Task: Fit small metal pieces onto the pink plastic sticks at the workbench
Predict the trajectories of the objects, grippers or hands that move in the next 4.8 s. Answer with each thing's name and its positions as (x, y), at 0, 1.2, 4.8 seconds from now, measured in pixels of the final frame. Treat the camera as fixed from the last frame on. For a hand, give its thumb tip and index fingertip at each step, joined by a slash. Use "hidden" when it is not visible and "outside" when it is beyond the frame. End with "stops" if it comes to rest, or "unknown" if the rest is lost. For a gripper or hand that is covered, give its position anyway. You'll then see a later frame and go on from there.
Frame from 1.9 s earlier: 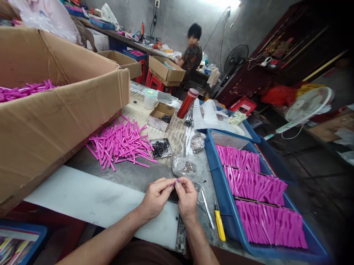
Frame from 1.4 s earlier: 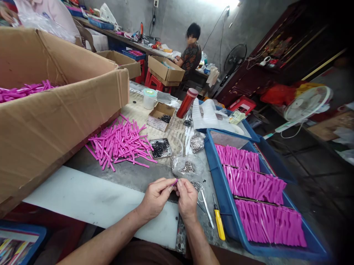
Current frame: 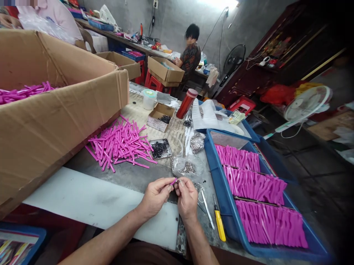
pink plastic stick: (174, 182) (174, 181) outside
left hand: (173, 186)/(178, 181) (174, 188)/(180, 181) outside

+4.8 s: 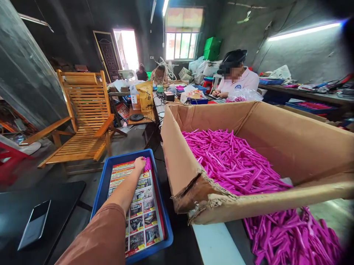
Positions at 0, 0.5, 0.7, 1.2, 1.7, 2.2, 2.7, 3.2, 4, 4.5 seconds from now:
left hand: (148, 157)/(146, 156) (150, 170)/(150, 171) (162, 217)/(165, 217) outside outside unknown

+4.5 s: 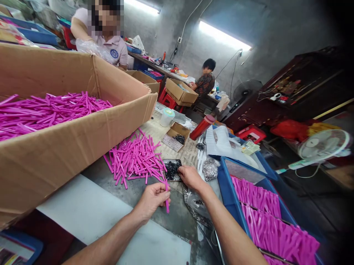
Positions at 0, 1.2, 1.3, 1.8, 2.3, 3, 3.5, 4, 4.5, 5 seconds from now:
pink plastic stick: (167, 198) (166, 198) (166, 198) (166, 198) (166, 197) (165, 185) (168, 185) stops
small black clip piece: hidden hidden hidden hidden (178, 171) (171, 186) (171, 182) stops
right hand: (180, 173)/(179, 175) (179, 173)/(179, 175) (180, 173)/(179, 175) (179, 173)/(179, 175) (180, 173)/(179, 176) (172, 187)/(172, 190) (174, 183)/(174, 186) stops

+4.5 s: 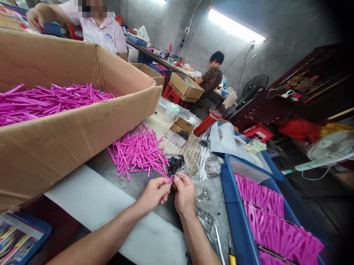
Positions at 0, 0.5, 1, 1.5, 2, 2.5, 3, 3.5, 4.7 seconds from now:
left hand: (174, 183)/(170, 191) (174, 182)/(170, 192) (175, 184)/(170, 193) (176, 185)/(172, 192) (176, 187)/(173, 192) (176, 187)/(171, 192) (177, 187)/(174, 190) (178, 188)/(175, 193) (178, 190)/(176, 191)
right hand: (175, 176)/(175, 178) (175, 177)/(176, 178) (176, 177)/(176, 179) (181, 180)/(178, 182) (218, 190)/(214, 186) (205, 193)/(202, 195) (207, 192)/(203, 195) (188, 214)/(184, 216) (185, 215)/(181, 217)

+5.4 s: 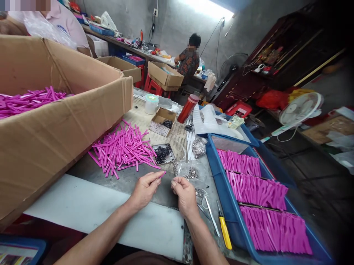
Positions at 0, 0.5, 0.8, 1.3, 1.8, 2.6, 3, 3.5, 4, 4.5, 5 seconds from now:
pink plastic stick: (162, 174) (173, 183) (177, 188) (181, 191) (181, 193) stops
small black clip piece: (165, 172) (176, 179) (180, 185) (183, 189) hidden hidden hidden hidden hidden hidden hidden
small silver metal piece: (173, 181) (177, 182) (181, 186) (183, 190) hidden hidden hidden (185, 191) stops
left hand: (161, 179)/(166, 172) (171, 189)/(177, 181) (175, 195)/(181, 186) (178, 199)/(185, 190) (179, 200)/(186, 191) (180, 201)/(186, 191) stops
right hand: (172, 183)/(173, 184) (178, 184)/(178, 186) (183, 187)/(182, 189) (187, 191)/(182, 194) (185, 192)/(182, 194) (188, 191)/(182, 196) (186, 191)/(183, 192) (190, 192)/(183, 198) (190, 191)/(184, 201) (189, 190)/(183, 200) (188, 189)/(183, 191)

